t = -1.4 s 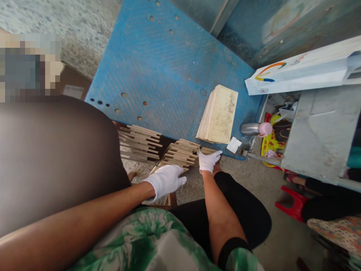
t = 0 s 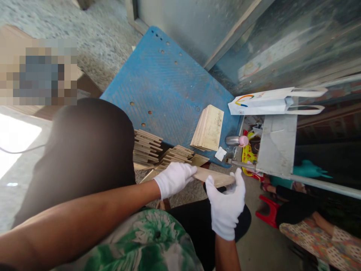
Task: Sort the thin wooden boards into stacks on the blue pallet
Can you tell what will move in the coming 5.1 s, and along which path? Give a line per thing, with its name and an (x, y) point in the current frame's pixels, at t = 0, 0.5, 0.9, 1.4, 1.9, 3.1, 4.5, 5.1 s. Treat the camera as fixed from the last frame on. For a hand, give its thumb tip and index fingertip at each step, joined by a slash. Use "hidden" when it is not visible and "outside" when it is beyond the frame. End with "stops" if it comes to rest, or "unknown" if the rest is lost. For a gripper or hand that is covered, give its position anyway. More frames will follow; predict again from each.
thin wooden board: (210, 177) (203, 164) (196, 167) (201, 170) hidden (215, 127) stops
thin wooden board: hidden hidden hidden hidden hidden hidden (199, 158) (214, 170)
left hand: (193, 178)/(194, 173) (192, 178)/(191, 180) (191, 179)/(188, 181) (208, 179)/(207, 172) (195, 175)/(192, 173) (190, 179)/(188, 176) (186, 181)/(185, 176) (192, 177)/(193, 169)
right hand: (206, 178)/(237, 170) (197, 171)/(216, 164) (188, 169)/(200, 159) (201, 156)/(202, 152) unknown

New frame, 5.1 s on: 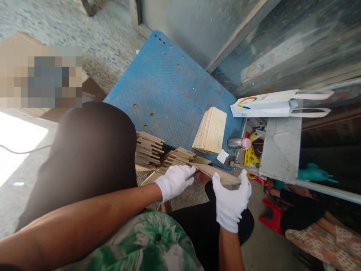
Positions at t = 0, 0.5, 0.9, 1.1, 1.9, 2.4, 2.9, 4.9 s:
thin wooden board: (215, 174) (207, 173) (196, 161) (197, 160) (218, 132) (217, 128) (217, 131) (217, 131)
left hand: (193, 180)/(194, 172) (191, 183)/(190, 182) (196, 173)/(197, 172) (198, 172)/(198, 173) (193, 176)/(191, 172) (192, 177)/(190, 172) (190, 185)/(186, 180) (192, 178)/(191, 169)
right hand: (217, 174)/(244, 172) (207, 177)/(229, 169) (177, 182)/(204, 167) (180, 179)/(205, 165) (207, 134)/(221, 134) (211, 130)/(222, 132) unknown

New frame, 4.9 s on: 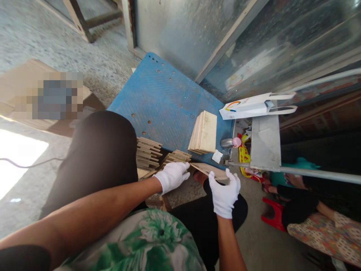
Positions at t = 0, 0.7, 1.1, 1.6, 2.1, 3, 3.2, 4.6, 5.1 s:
thin wooden board: (210, 171) (211, 182) (186, 173) (198, 160) (212, 137) (210, 130) stops
left hand: (189, 174)/(188, 167) (196, 185)/(196, 183) (188, 186)/(181, 184) (205, 161)/(199, 159) (211, 129)/(210, 130) (210, 124)/(203, 127) (210, 126)/(202, 129) (207, 115)/(200, 119) (204, 121)/(203, 119)
right hand: (214, 173)/(227, 172) (215, 180)/(234, 171) (172, 188)/(197, 169) (181, 168)/(203, 154) (214, 133)/(215, 134) (214, 129)/(215, 132) (214, 130)/(217, 132) (213, 132)/(210, 143) (213, 131)/(211, 142)

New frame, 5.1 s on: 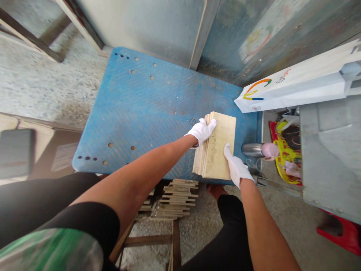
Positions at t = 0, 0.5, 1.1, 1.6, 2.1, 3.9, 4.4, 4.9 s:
thin wooden board: hidden hidden hidden (140, 222) hidden (152, 263) outside (126, 202)
left hand: (210, 129)/(210, 123) (182, 150)/(178, 146) (175, 204)/(172, 202) (162, 228)/(159, 220) unknown
right hand: (227, 145)/(227, 156) (227, 146)/(226, 159) (251, 161)/(237, 161) (210, 184)/(207, 187) (207, 180)/(205, 182) (202, 190)/(202, 186) unknown

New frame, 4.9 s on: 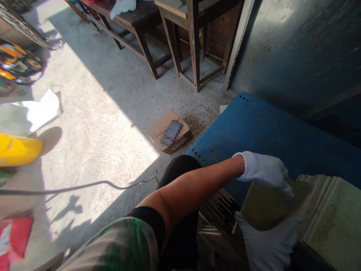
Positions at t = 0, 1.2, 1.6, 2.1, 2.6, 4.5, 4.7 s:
thin wooden board: (274, 205) (276, 185) (265, 183) (265, 191) stops
thin wooden board: hidden hidden hidden hidden (226, 242) (225, 244) (241, 244)
left hand: (290, 196)/(278, 193) (293, 158)/(279, 157) (291, 162)/(279, 159) (291, 166)/(281, 162) (297, 177)/(288, 168) (295, 194)/(291, 183) (292, 203)/(288, 196)
right hand: (236, 212)/(297, 216) (257, 172)/(296, 183) (251, 174)/(289, 185) (270, 187)/(277, 188) (236, 260)/(238, 250) (225, 252)/(224, 251) (252, 244)/(251, 240)

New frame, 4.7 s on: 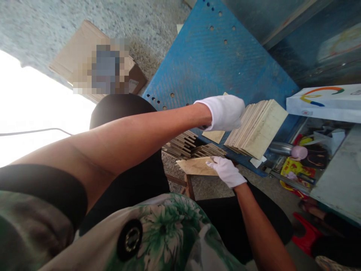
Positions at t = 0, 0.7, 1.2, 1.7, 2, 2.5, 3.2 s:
thin wooden board: (200, 166) (229, 135) (242, 119) (227, 119) (221, 121) (218, 120) (222, 116)
right hand: (207, 163)/(207, 160) (255, 122)/(266, 109) (210, 125)/(253, 117) (214, 113)/(243, 115) (214, 113)/(242, 113) (210, 114)/(238, 113) (219, 126)/(221, 128)

